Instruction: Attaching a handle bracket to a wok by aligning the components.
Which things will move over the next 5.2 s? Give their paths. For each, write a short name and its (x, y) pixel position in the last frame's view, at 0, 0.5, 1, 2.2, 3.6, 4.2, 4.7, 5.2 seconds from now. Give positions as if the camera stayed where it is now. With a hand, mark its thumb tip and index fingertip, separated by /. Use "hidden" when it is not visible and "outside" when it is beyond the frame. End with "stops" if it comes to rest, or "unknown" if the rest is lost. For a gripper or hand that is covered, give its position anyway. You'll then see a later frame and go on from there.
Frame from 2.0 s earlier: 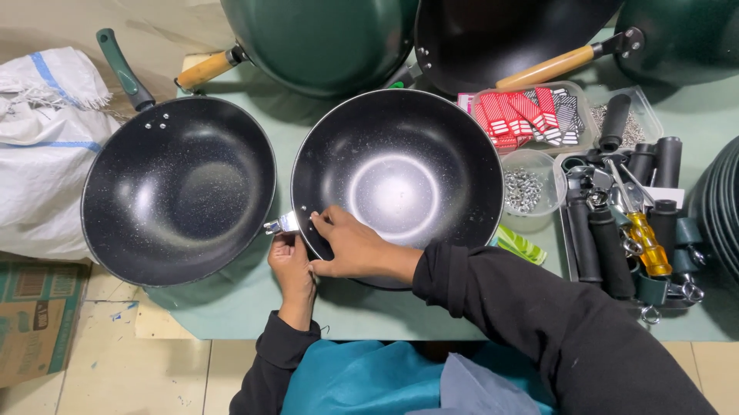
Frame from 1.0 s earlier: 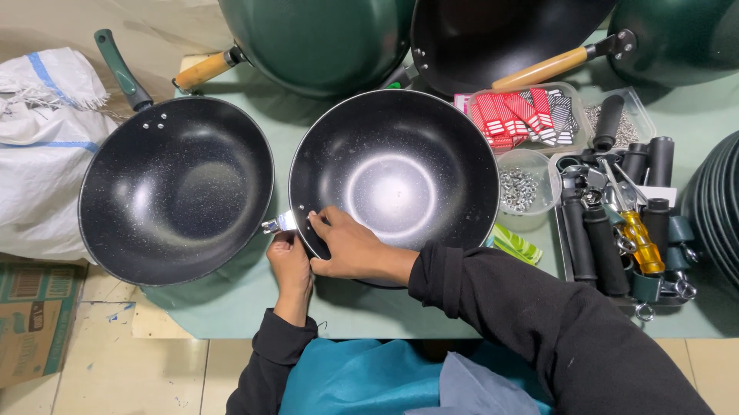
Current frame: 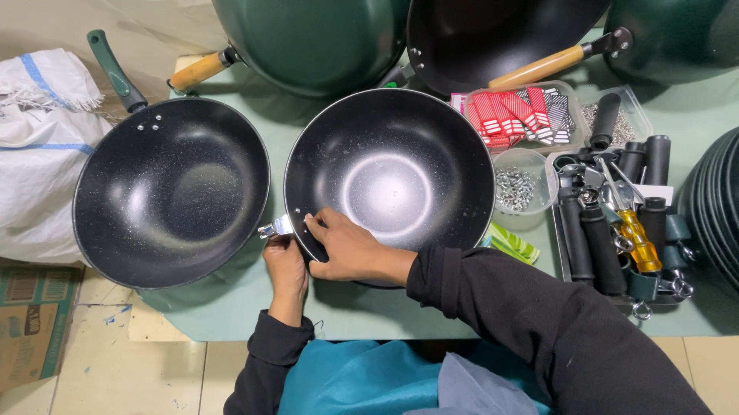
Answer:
green wok with black interior and metal handle bracket: (389, 188) (389, 187) (388, 188) (388, 187) (388, 186) (382, 189) (387, 172) (457, 147)
left hand: (306, 227)/(298, 220) (306, 228)/(295, 222) (308, 229)/(296, 221) (306, 236)/(296, 225) (307, 229)/(296, 223) (291, 243)/(292, 238) (294, 198)/(294, 214) (483, 73)/(481, 65)
right hand: (312, 266)/(309, 222) (312, 266)/(309, 223) (312, 267)/(309, 224) (313, 267)/(309, 224) (317, 265)/(307, 221) (324, 273)/(303, 226) (345, 246)/(299, 192) (476, 154)/(466, 120)

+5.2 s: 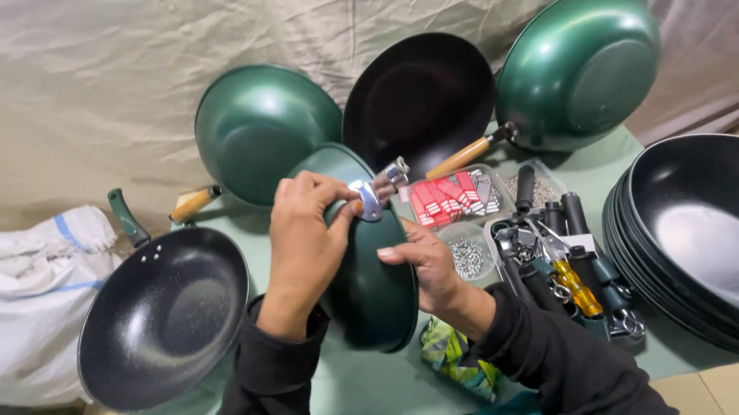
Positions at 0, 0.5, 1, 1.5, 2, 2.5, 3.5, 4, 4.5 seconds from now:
green wok with black interior and metal handle bracket: (358, 254) (370, 260) (374, 271) (380, 271) stops
left hand: (358, 203)/(353, 200) (386, 205)/(393, 201) (402, 209)/(408, 208) (415, 214)/(417, 213) (418, 218)/(415, 215) (415, 216)/(415, 217) (418, 218)/(414, 218) (412, 215)/(416, 217) (419, 217)/(416, 219)
right hand: (379, 254)/(368, 230) (407, 243)/(393, 220) (421, 241)/(413, 230) (425, 245)/(418, 234) stops

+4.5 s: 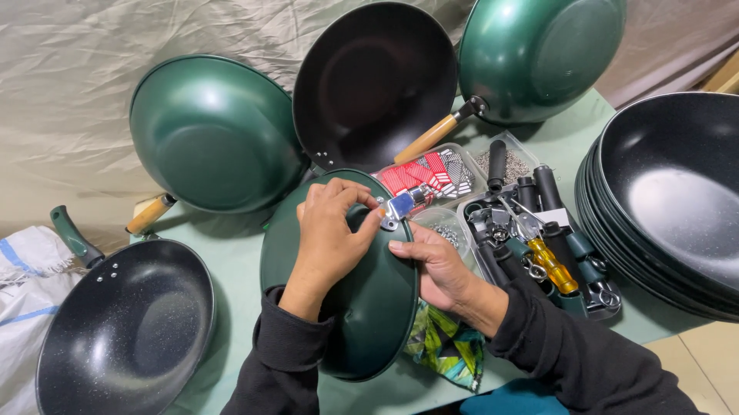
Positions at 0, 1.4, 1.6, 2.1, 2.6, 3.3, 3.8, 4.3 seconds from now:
green wok with black interior and metal handle bracket: (343, 277) (299, 293) (251, 301) (275, 292) (300, 291) stops
left hand: (378, 212)/(375, 214) (299, 256)/(294, 253) (229, 318)/(221, 320) (231, 372)/(220, 382) (250, 385)/(248, 390) (249, 374)/(245, 367) (246, 370)/(256, 374) (248, 369)/(260, 388)
right hand: (391, 245)/(381, 231) (313, 315)/(305, 287) (264, 364)/(244, 334) (266, 389)/(230, 361) (289, 394)/(261, 361) (293, 362)/(292, 331) (428, 221)/(425, 220) (447, 238)/(441, 241)

